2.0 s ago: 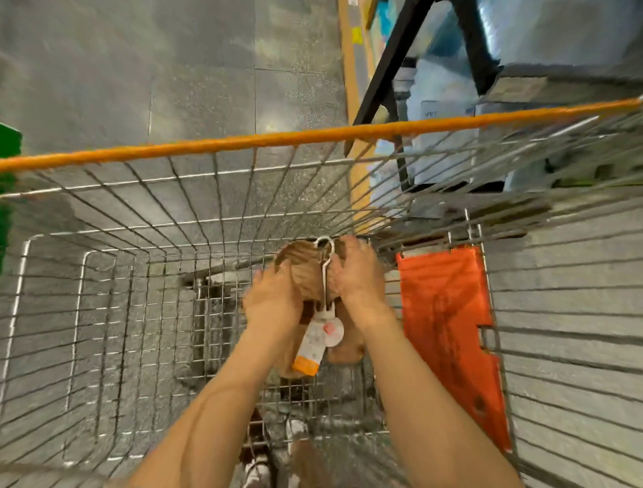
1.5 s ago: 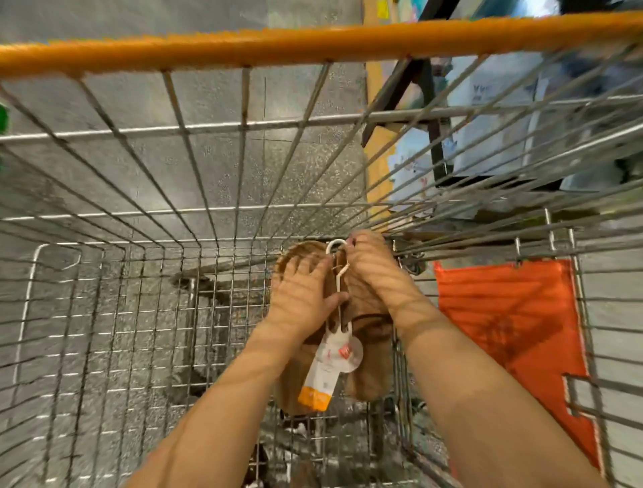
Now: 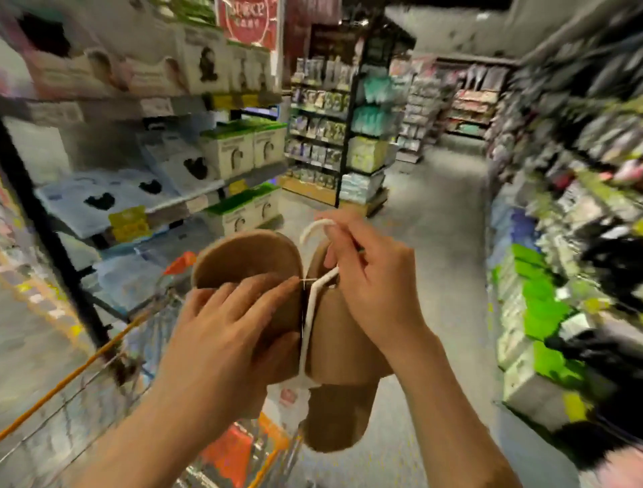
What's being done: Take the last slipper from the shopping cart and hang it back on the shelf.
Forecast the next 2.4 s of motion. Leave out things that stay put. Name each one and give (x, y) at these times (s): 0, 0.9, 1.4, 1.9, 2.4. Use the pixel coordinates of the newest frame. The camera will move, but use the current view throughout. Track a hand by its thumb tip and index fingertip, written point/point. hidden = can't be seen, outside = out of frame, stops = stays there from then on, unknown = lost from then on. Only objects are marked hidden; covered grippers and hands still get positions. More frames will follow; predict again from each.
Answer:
pair of brown slippers on a white hanger: (304, 342) outside outside outside outside
left hand: (297, 331)/(295, 281) outside outside outside outside
right hand: (332, 224)/(314, 211) outside unknown

